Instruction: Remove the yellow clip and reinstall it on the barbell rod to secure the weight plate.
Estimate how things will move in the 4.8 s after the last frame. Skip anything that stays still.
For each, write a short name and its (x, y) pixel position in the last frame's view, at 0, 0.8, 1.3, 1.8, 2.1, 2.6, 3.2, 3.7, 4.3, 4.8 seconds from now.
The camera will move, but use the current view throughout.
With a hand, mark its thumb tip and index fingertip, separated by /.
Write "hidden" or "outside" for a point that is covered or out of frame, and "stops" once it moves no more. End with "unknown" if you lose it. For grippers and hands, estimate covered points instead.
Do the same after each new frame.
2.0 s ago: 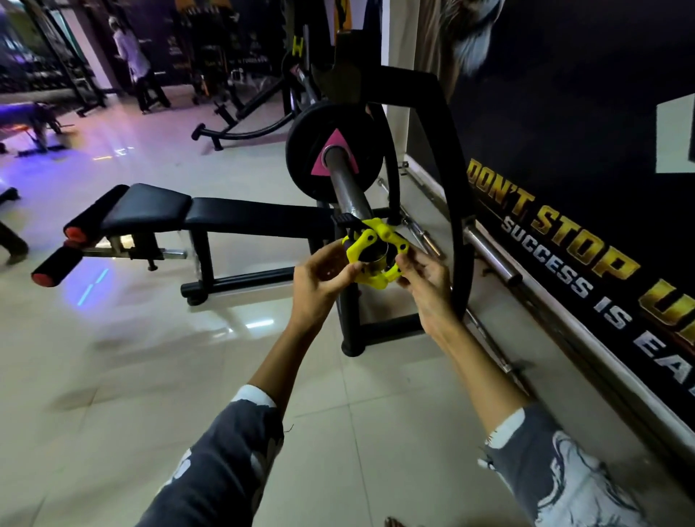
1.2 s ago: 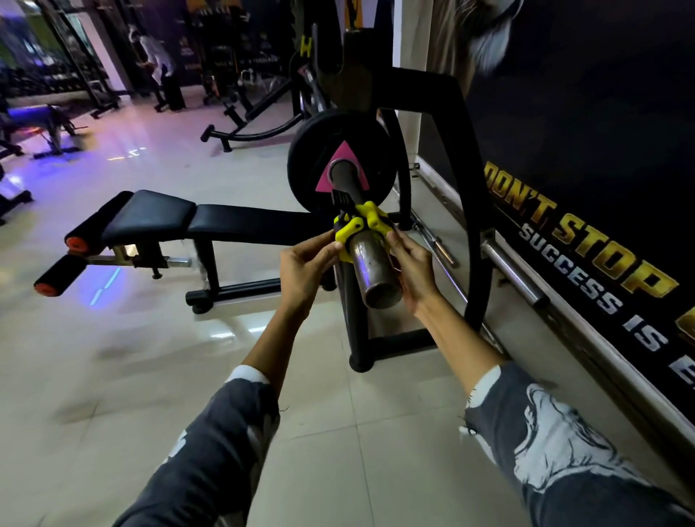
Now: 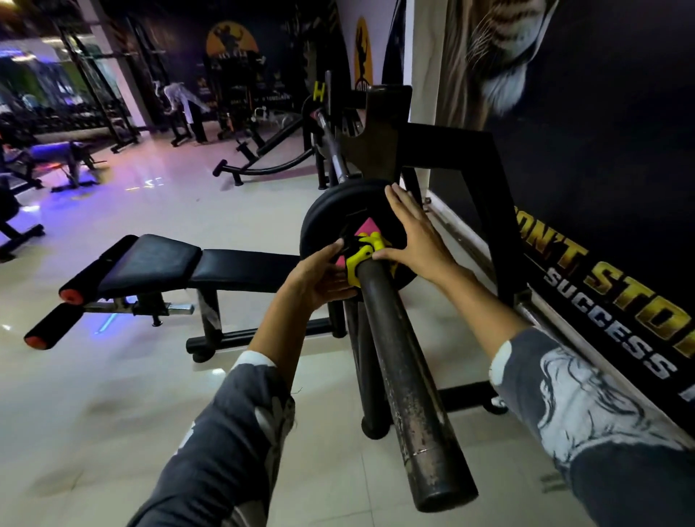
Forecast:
yellow barbell clip: (366, 256) (367, 271) (367, 271) hidden hidden hidden hidden hidden hidden hidden
left hand: (345, 243)/(351, 268) (370, 353)/(347, 314) outside outside outside outside outside outside (41, 200)/(45, 201) (132, 177)/(134, 178)
right hand: (372, 254)/(389, 188) (432, 351)/(444, 310) outside outside outside outside outside outside (46, 203)/(51, 205) (137, 177)/(137, 180)

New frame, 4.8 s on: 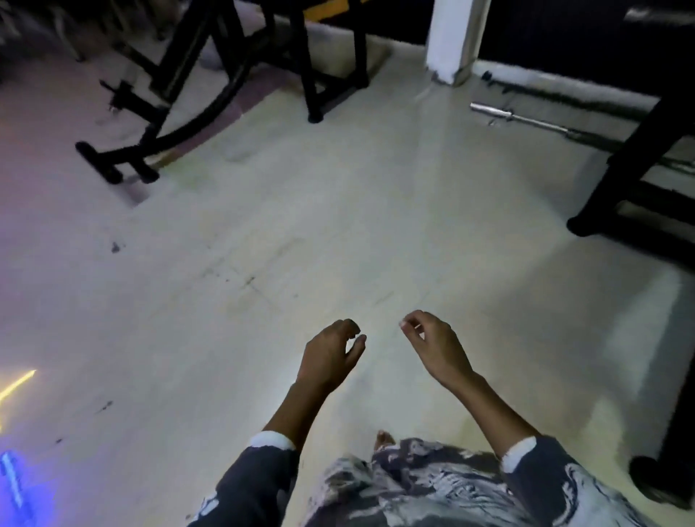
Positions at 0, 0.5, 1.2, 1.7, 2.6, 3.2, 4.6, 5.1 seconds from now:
left hand: (362, 335)/(357, 334) (436, 115)/(433, 119) outside outside outside outside outside outside
right hand: (402, 323)/(402, 330) (461, 115)/(460, 123) outside outside outside outside outside outside

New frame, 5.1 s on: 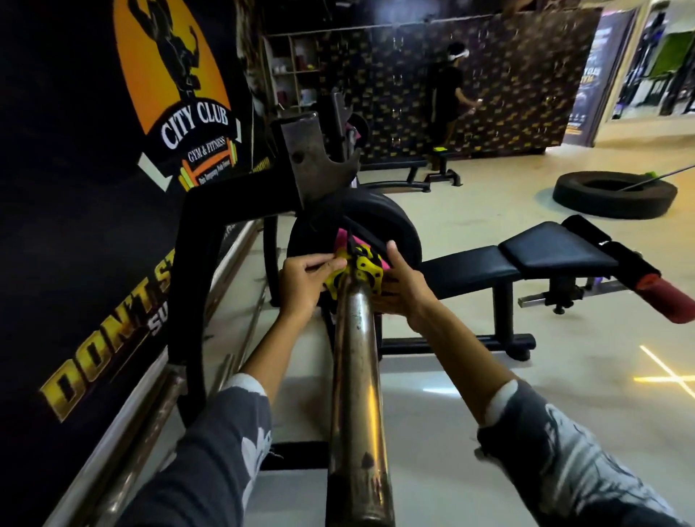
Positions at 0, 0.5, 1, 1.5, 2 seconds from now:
left hand: (342, 263)/(333, 255) (347, 260)/(317, 238) (350, 262)/(316, 199) (339, 286)/(322, 265) (334, 439)/(298, 399)
right hand: (383, 249)/(370, 278) (361, 229)/(371, 258) (377, 264)/(374, 278) (381, 295)/(388, 285) (380, 410)/(381, 370)

